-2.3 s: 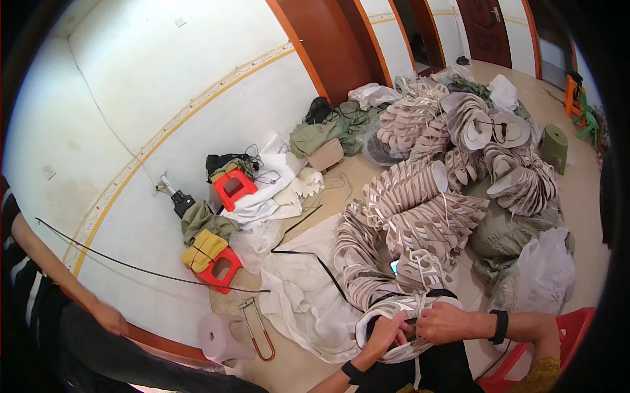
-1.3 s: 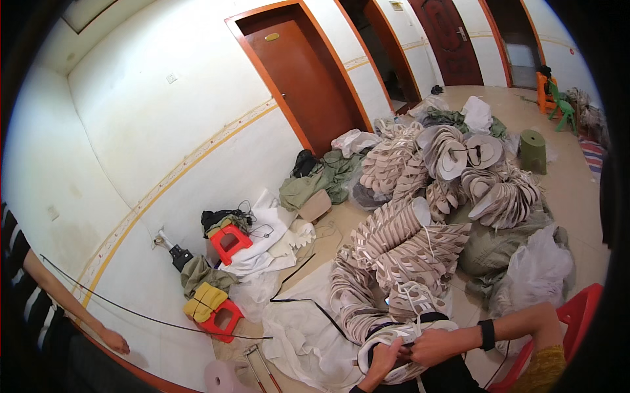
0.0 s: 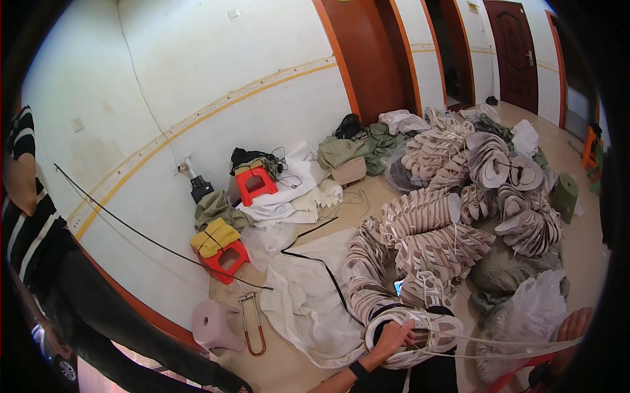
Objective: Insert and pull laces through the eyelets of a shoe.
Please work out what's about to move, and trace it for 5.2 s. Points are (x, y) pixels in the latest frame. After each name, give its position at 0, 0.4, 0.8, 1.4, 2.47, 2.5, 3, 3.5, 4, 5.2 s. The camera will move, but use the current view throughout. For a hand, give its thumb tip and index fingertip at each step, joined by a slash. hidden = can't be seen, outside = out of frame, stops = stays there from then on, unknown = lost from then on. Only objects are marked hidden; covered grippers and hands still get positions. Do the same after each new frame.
beige and white sneaker upper: (413, 335) (414, 336) (413, 335) (408, 326) (414, 325) (413, 326) (411, 323) (415, 326) (409, 322) (413, 329)
cream shoelace: (492, 346) (490, 343) (492, 335) (455, 304) (446, 292) (452, 290) (428, 313) (433, 316) (423, 313) (434, 318)
left hand: (412, 320)/(412, 336) (413, 321)/(411, 337) (411, 319)/(411, 335) (395, 312)/(400, 325) (405, 309)/(411, 324) (405, 309)/(412, 326) (423, 332)/(417, 327) (419, 345)/(416, 340) (406, 338)/(404, 330) (426, 359)/(428, 350)

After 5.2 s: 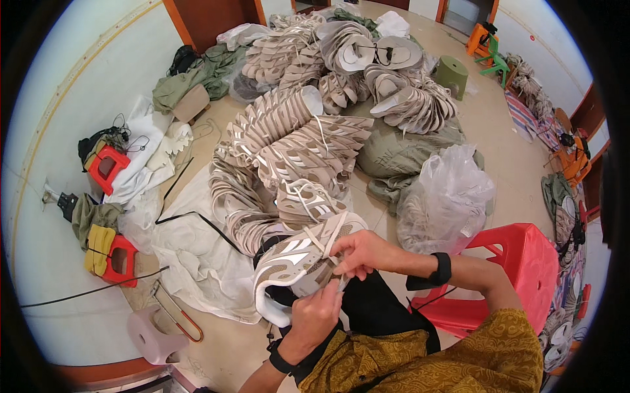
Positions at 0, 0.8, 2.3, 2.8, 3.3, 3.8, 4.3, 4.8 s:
beige and white sneaker upper: (305, 265) (309, 265) (310, 261) (313, 263) (320, 265) (325, 264) (321, 273) (329, 265)
cream shoelace: (325, 242) (319, 246) (328, 253) (326, 250) (335, 250) (338, 256) (341, 260) (349, 274)
left hand: (341, 294)/(337, 284) (332, 285)/(325, 276) (321, 285)/(310, 278) (328, 292)/(311, 288) (328, 294)/(310, 286) (328, 296)/(317, 282) (327, 291)/(319, 280) (328, 288)/(311, 294)
right hand: (337, 270)/(335, 259) (328, 261)/(318, 251) (358, 277)/(335, 265) (348, 275)/(351, 267) (360, 284)/(364, 276) (359, 295)/(359, 288) (369, 310)/(368, 301) (375, 315)/(375, 308)

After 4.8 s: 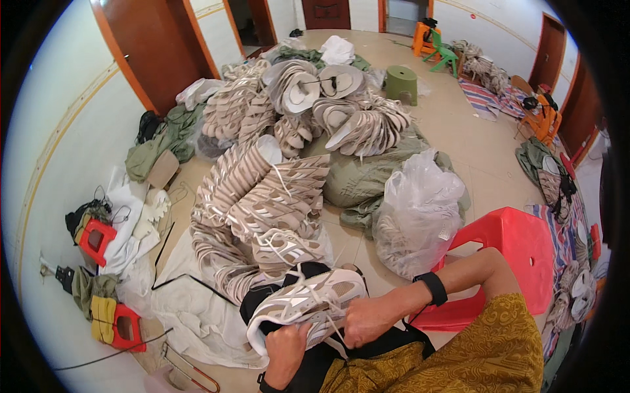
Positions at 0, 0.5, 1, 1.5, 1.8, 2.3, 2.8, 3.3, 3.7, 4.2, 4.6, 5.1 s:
beige and white sneaker upper: (307, 305) (305, 304) (283, 293) (281, 292) (278, 294) (279, 294) (282, 294) (283, 298) (278, 307) (279, 309) (278, 303) (237, 293)
cream shoelace: (325, 309) (329, 311) (294, 276) (293, 277) (343, 293) (294, 275) (327, 309) (302, 279) (323, 341) (322, 341) (298, 281) (306, 312)
left hand: (310, 324)/(297, 333) (300, 320)/(288, 312) (288, 307)/(277, 300) (291, 304)/(280, 298) (284, 302)/(273, 296) (289, 303)/(277, 296) (289, 302)/(276, 294) (295, 313)/(283, 302) (303, 327)/(292, 314) (264, 316)/(283, 311) (262, 319)/(281, 314) (216, 315)/(236, 305)
right hand: (358, 341)/(357, 335) (375, 361)/(368, 349) (332, 275)/(322, 271) (322, 294)/(323, 291) (445, 310)/(439, 307) (319, 297)/(315, 287) (370, 339)/(369, 332) (339, 303)/(335, 295) (290, 289)/(280, 283) (299, 294)/(292, 291) (312, 313)/(315, 308) (378, 366)/(354, 368)

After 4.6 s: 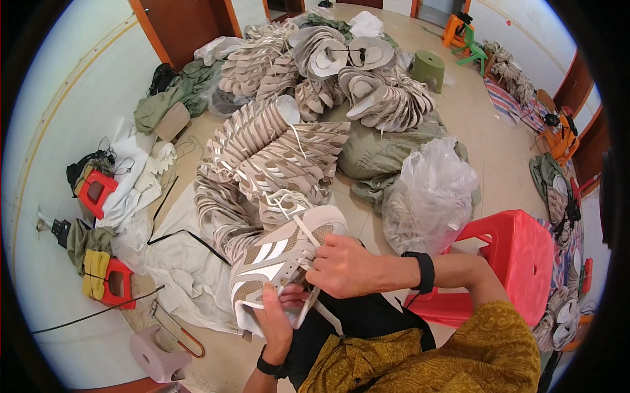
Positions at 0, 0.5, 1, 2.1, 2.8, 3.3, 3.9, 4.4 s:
beige and white sneaker upper: (283, 267) (241, 252) (275, 283) (291, 285) (292, 286) (285, 284) (290, 274) (279, 279)
cream shoelace: (310, 246) (309, 280) (316, 313) (310, 284) (323, 296) (328, 316) (325, 263) (318, 306)
left hand: (265, 284)/(285, 280) (215, 275)/(238, 266) (285, 296)/(299, 294) (299, 285)/(309, 296) (290, 286)/(297, 293) (295, 288)/(293, 284) (295, 282)/(298, 283) (286, 285)/(289, 284)
right hand: (320, 283)/(324, 278) (376, 348)/(351, 347) (313, 272)/(296, 258) (325, 277)/(300, 265) (335, 280)/(311, 265) (309, 282)/(292, 273) (354, 247)/(351, 244) (311, 276)/(307, 269)

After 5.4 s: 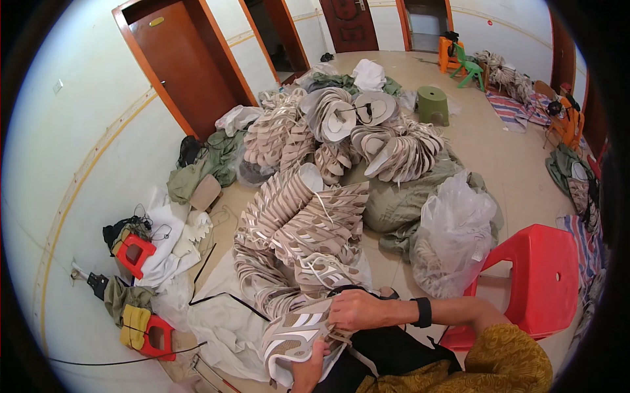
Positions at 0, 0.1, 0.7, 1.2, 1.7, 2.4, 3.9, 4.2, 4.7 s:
beige and white sneaker upper: (307, 334) (308, 333) (320, 326) (310, 335) (315, 330) (295, 315) (301, 312) (304, 313) (308, 316)
cream shoelace: (343, 340) (341, 338) (357, 303) (343, 338) (377, 287) (325, 322) (357, 357) (358, 355) (355, 352)
left hand: (321, 343)/(323, 342) (322, 341)/(326, 342) (324, 335)/(330, 336) (326, 338)/(333, 341) (315, 336)/(325, 338) (291, 328)/(306, 320) (307, 320)/(320, 313) (319, 324)/(325, 317) (314, 328)/(323, 320)
right hand: (338, 322)/(339, 321) (340, 321)/(341, 320) (383, 266)/(378, 256) (345, 320)/(344, 318) (424, 193)/(424, 195) (336, 346)/(337, 338) (330, 309)/(334, 305) (336, 321)/(340, 315) (344, 324)/(345, 317)

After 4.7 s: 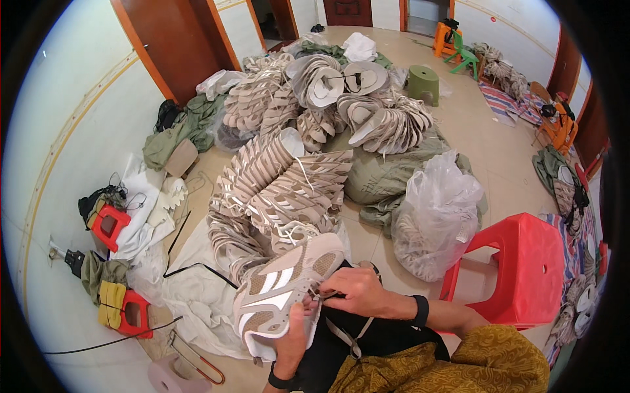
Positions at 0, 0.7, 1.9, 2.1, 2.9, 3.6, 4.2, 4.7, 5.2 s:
beige and white sneaker upper: (287, 290) (267, 283) (324, 314) (334, 316) (347, 294) (346, 293) stops
cream shoelace: (340, 332) (320, 324) (361, 307) (355, 310) (355, 310) (344, 311) (328, 328) (299, 320) (268, 325)
left hand: (294, 304)/(304, 295) (264, 290)/(277, 290) (339, 315)/(333, 319) (341, 327)/(321, 324) (320, 292)/(313, 275) (338, 323)/(335, 324) (299, 384)/(305, 374) (185, 352)/(185, 340) (213, 322)/(204, 306)
right hand: (327, 300)/(328, 292) (382, 383)/(361, 381) (366, 303)/(355, 289) (334, 316)/(306, 298) (345, 274)/(349, 265) (343, 272)/(347, 266) (341, 271)/(345, 265) (362, 268)/(355, 243) (390, 307)/(378, 295)

